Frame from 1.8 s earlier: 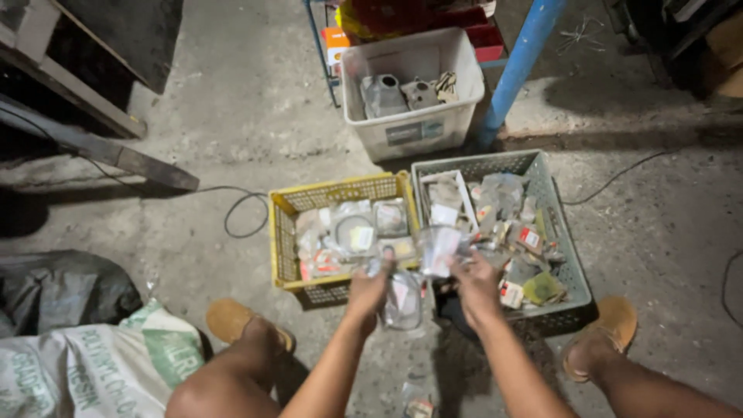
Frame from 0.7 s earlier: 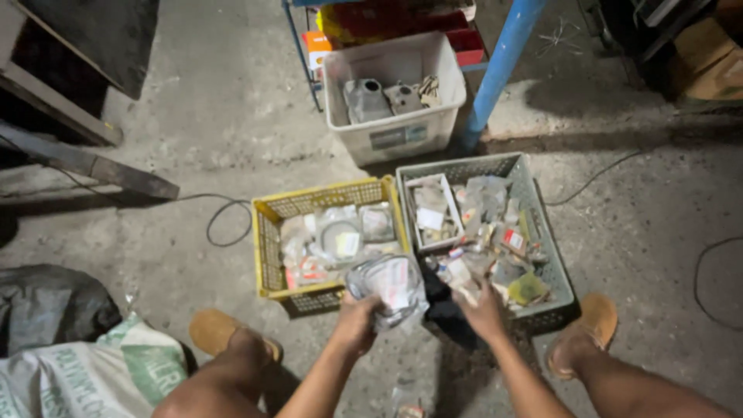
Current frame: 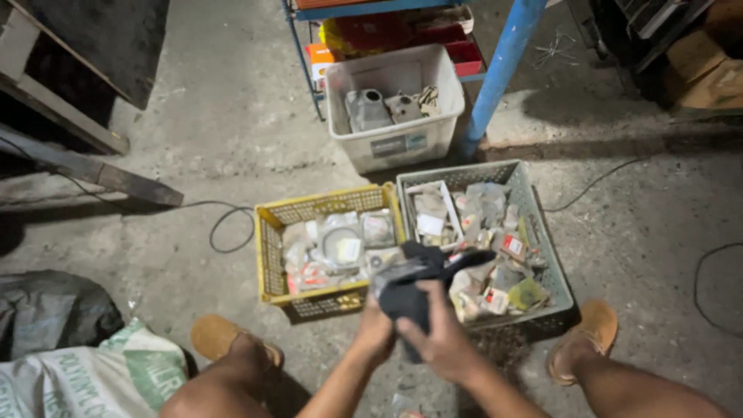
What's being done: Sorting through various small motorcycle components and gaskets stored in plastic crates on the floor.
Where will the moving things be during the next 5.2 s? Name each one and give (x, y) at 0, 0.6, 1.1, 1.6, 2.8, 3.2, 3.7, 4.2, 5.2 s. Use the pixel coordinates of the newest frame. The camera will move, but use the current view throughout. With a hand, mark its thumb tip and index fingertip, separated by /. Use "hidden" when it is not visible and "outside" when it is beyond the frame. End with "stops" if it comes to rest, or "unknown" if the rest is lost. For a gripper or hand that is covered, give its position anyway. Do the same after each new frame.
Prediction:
bunch of gaskets in clear plastic bags: (391, 274) (405, 288) (390, 292) (398, 293) (402, 327) (418, 324) (413, 338) (426, 333) (405, 315)
black cloth rag: (416, 293) (442, 329) (419, 344) (446, 318) (463, 290) (451, 314) (448, 315) (455, 293) (464, 327)
left hand: (398, 296)/(400, 274) (404, 320)/(401, 274) (392, 312)/(387, 271) (390, 312)/(386, 271) (381, 337)/(404, 297) (403, 335)/(433, 299) (394, 341)/(424, 297) (407, 343)/(433, 298) (386, 323)/(396, 296)
right hand: (404, 325)/(416, 288) (419, 313)/(431, 279) (418, 305)/(426, 267) (433, 288)/(437, 284) (466, 285)/(455, 280) (459, 288)/(465, 245) (448, 295)/(447, 267) (462, 277)/(463, 255) (465, 273)/(462, 275)

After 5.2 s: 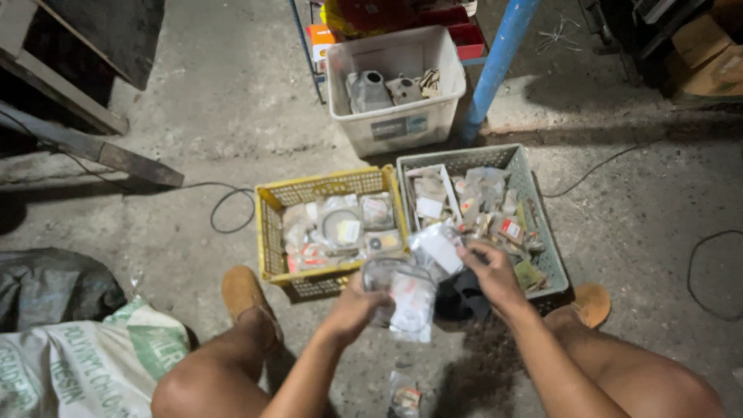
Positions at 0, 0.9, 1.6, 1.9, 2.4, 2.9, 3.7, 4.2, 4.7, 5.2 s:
bunch of gaskets in clear plastic bags: (403, 295) (392, 278) (398, 267) (401, 268) (402, 258) (404, 268) (404, 264) (408, 274) (389, 265) (389, 271)
black cloth rag: (462, 297) (450, 287) (457, 313) (472, 281) (413, 295) (436, 283) (422, 310) (472, 319) (488, 319) (496, 334)
left hand: (384, 302)/(393, 276) (379, 283)/(372, 271) (391, 262)/(386, 259) (384, 274)/(386, 278) (392, 298)/(401, 288) (399, 298)/(408, 278) (392, 290)/(403, 281) (395, 280)/(398, 288) (380, 269)/(380, 266) (385, 277)/(384, 272)
right hand: (463, 253)/(459, 256) (437, 265)/(446, 244) (439, 277)/(441, 282) (498, 250)/(510, 236) (411, 305)/(409, 280) (436, 275)/(437, 259) (424, 314)/(423, 293) (462, 282)/(453, 278) (486, 269)/(477, 272) (482, 298)/(483, 285)

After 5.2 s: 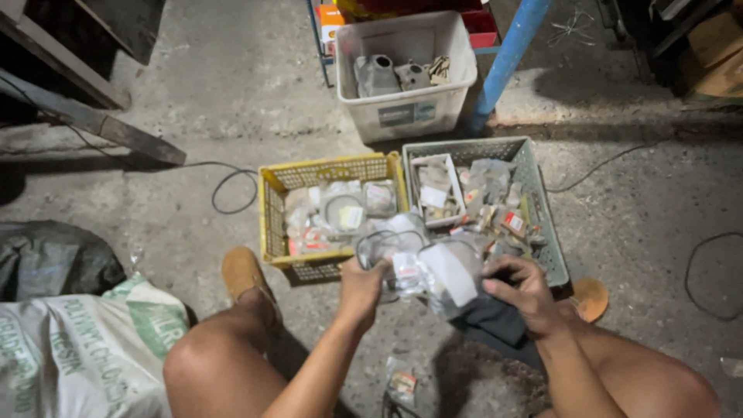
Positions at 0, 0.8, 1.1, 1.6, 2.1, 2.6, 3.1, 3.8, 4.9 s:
bunch of gaskets in clear plastic bags: (394, 255) (409, 256) (411, 250) (408, 246) (402, 253) (405, 257) (399, 259) (421, 288) (421, 247)
black cloth rag: (497, 322) (495, 308) (474, 271) (421, 294) (460, 289) (464, 320) (505, 283) (479, 318) (436, 277)
left hand: (390, 261)/(389, 257) (400, 262)/(391, 260) (409, 264)/(403, 268) (400, 277)/(402, 268) (405, 266)/(395, 256) (404, 258)/(390, 247) (409, 260)/(396, 246) (421, 292)/(415, 281) (412, 267)/(428, 266)
right hand: (485, 287)/(486, 274) (481, 263)/(482, 243) (469, 255)/(489, 231) (418, 292)/(423, 270) (466, 262)/(480, 238) (448, 281)/(454, 287) (502, 234)/(520, 242) (461, 281)/(464, 277) (446, 271)/(443, 244)

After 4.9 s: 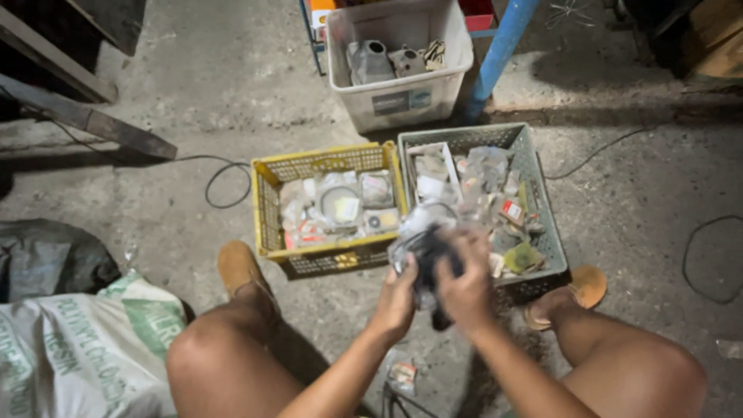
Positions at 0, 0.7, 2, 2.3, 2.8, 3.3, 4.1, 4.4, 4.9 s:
bunch of gaskets in clear plastic bags: (418, 238) (416, 238) (420, 239) (420, 252) (422, 254) (409, 261) (420, 255) (415, 246) (429, 237)
black cloth rag: (433, 268) (425, 287) (440, 279) (478, 277) (481, 290) (511, 243) (481, 247) (510, 262) (431, 270)
left hand: (409, 259)/(426, 258) (396, 257)/(416, 266) (411, 260)/(424, 258) (410, 240)/(407, 248) (414, 244)/(418, 247) (406, 243)/(399, 253) (424, 257)/(415, 259) (408, 253)/(404, 255) (408, 275)/(419, 254)
right hand: (443, 263)/(440, 235) (420, 285)/(416, 263) (443, 268)/(444, 248) (477, 260)/(461, 255) (457, 259)/(458, 254) (491, 250)/(484, 255) (470, 262)/(459, 260) (501, 247)/(509, 221) (422, 284)/(411, 268)

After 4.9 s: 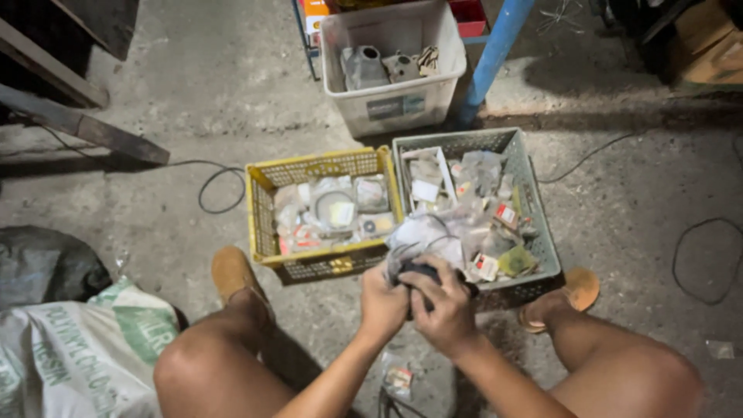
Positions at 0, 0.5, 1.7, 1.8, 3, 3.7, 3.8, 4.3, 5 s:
bunch of gaskets in clear plastic bags: (423, 244) (415, 250) (407, 271) (407, 272) (408, 256) (406, 239) (406, 238) (410, 243) (414, 240)
black cloth rag: (425, 278) (460, 288) (480, 280) (483, 277) (458, 308) (424, 266) (415, 292) (420, 285) (416, 296)
left hand: (402, 282)/(413, 261) (409, 266)/(405, 259) (410, 277)/(411, 261) (411, 277)/(413, 262) (413, 260)/(407, 252) (397, 265)/(414, 262) (394, 263)/(414, 270) (397, 269)/(414, 264) (391, 261)/(412, 270)
right hand: (416, 291)/(405, 275) (468, 245)/(462, 240) (471, 244)/(486, 249) (474, 242)/(488, 247) (436, 281)/(445, 278) (422, 268)/(423, 244) (406, 290)/(404, 265) (421, 269)/(421, 248) (412, 285)/(410, 265)

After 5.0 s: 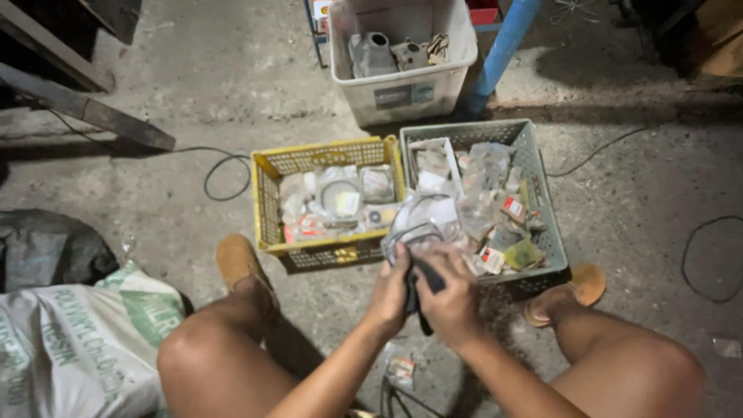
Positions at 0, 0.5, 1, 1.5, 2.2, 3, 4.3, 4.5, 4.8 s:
bunch of gaskets in clear plastic bags: (420, 230) (415, 232) (410, 233) (400, 239) (388, 230) (410, 240) (414, 234) (404, 233) (407, 238)
black cloth rag: (421, 284) (425, 303) (447, 305) (457, 298) (478, 277) (475, 261) (423, 311) (444, 325) (442, 314)
left hand: (396, 250)/(418, 260) (394, 245)/(408, 260) (403, 245)/(402, 258) (406, 239)/(392, 241) (387, 226)/(380, 230) (413, 249)/(405, 249) (406, 261)/(408, 260) (398, 253)/(397, 238) (412, 249)/(394, 240)
right hand: (417, 274)/(416, 254) (425, 295)/(417, 280) (436, 265)/(439, 269) (438, 269)/(445, 264) (467, 267)/(467, 251) (500, 242)/(505, 225) (423, 307)/(423, 297) (442, 284)/(439, 309) (430, 278)/(438, 283)

